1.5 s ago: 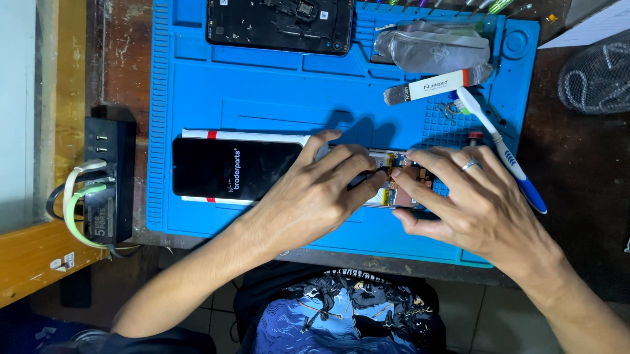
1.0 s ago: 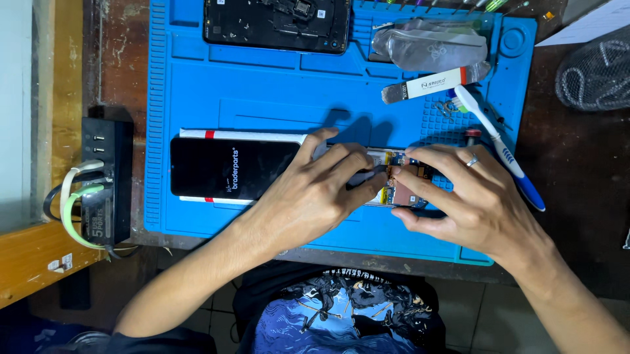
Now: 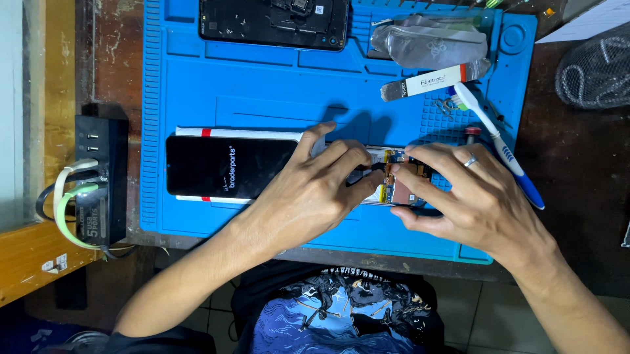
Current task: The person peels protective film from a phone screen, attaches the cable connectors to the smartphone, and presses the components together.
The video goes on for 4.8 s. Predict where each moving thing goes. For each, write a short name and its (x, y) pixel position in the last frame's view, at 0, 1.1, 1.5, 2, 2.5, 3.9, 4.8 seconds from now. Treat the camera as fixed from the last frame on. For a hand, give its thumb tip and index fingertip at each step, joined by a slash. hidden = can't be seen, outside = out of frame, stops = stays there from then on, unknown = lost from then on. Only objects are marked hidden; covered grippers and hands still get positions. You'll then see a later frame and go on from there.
right hand: (393, 205)/(403, 173) (393, 203)/(405, 177) (393, 204)/(399, 187) stops

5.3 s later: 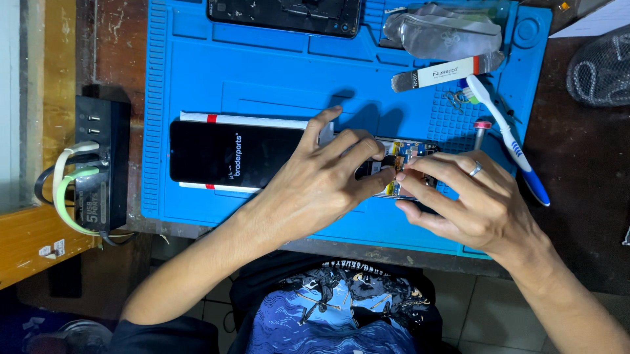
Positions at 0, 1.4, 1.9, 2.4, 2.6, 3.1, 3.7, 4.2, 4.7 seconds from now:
left hand: (379, 171)/(389, 169) (379, 169)/(391, 166) (386, 169)/(397, 159) (386, 165)/(394, 162) (389, 169)/(398, 161) (389, 168)/(398, 162) (388, 170)/(399, 162) (390, 170)/(397, 164) (394, 165)/(395, 165)
right hand: (397, 196)/(405, 178) (397, 195)/(403, 178) (398, 196)/(404, 179) (431, 188)/(429, 171) (435, 183)/(431, 170) stops

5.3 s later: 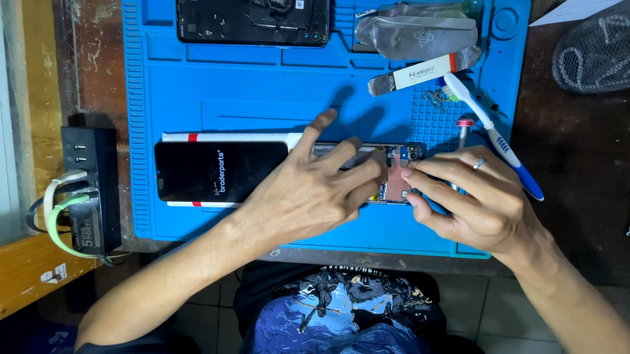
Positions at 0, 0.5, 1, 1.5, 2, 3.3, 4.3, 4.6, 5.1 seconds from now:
left hand: (370, 180)/(375, 171) (374, 178)/(377, 168) (377, 181)/(372, 183) (373, 181)/(369, 173) (377, 180)/(371, 172) (388, 180)/(376, 178) (390, 177)/(372, 184) (390, 172)/(374, 183) (382, 174)/(373, 181)
right hand: (410, 187)/(408, 176) (411, 186)/(409, 176) (410, 190)/(406, 173) (409, 188)/(406, 171) (409, 185)/(404, 171) (399, 199)/(402, 182) (397, 200)/(397, 183) (402, 197)/(401, 183) (403, 198)/(399, 179)

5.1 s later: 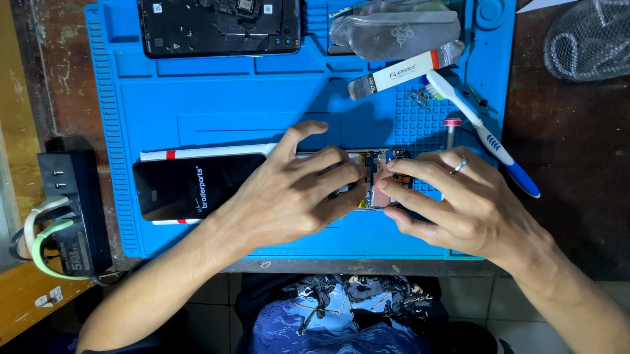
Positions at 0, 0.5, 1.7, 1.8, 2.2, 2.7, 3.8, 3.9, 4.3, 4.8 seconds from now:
left hand: (363, 182)/(355, 190) (365, 185)/(356, 187) (364, 187)/(351, 191) (358, 184)/(349, 192) (356, 182)/(353, 187) (363, 186)/(351, 198) (359, 199)/(358, 197) (358, 195)/(364, 192) (345, 196)/(352, 199) (350, 194)/(352, 186)
right hand: (389, 204)/(384, 185) (389, 203)/(383, 184) (389, 203)/(385, 185) (388, 202)/(385, 185) (388, 203)/(385, 185) (384, 209)/(391, 183) (378, 219)/(376, 190) (377, 221)/(376, 191) (366, 227)/(373, 191) (356, 222)/(367, 187)

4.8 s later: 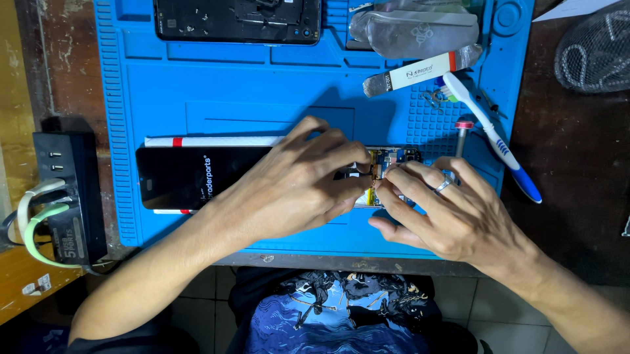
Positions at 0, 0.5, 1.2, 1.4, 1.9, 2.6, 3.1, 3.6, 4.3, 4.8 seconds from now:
left hand: (363, 191)/(367, 183) (362, 189)/(370, 181) (368, 190)/(359, 187) (369, 191)/(356, 189) (365, 190)/(360, 187) (365, 194)/(369, 188) (292, 222)/(303, 156) (227, 212)/(232, 138) stops
right hand: (367, 219)/(381, 185) (377, 216)/(384, 184) (372, 218)/(383, 189) (368, 219)/(381, 188) (376, 212)/(386, 187) (385, 204)/(383, 184) (381, 211)/(381, 187) (374, 213)/(380, 187) (371, 211)/(377, 185) (381, 212)/(381, 186)

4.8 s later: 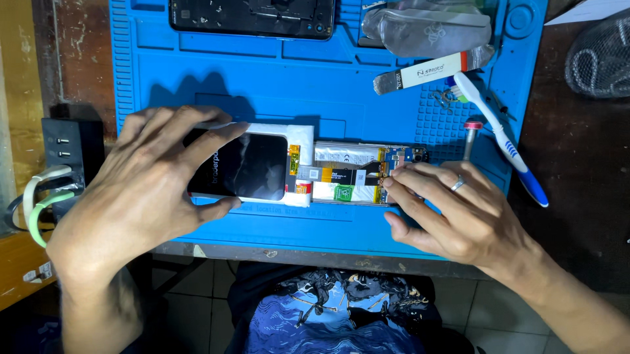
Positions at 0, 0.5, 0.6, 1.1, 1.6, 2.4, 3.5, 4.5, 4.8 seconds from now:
left hand: (229, 205)/(240, 127) (347, 220)/(354, 188) (357, 202)/(378, 182) (369, 182)/(373, 179) (371, 180)/(379, 180) (378, 181)/(371, 182) (372, 179)/(369, 179) (380, 181)/(380, 181) (382, 180)/(379, 182)
right hand: (387, 209)/(389, 183) (393, 204)/(393, 188) (393, 206)/(394, 190) (389, 200)/(389, 186) (397, 192)/(391, 183) (400, 185)/(396, 178) (394, 174)/(390, 173) (392, 199)/(388, 183) (411, 189)/(401, 183)

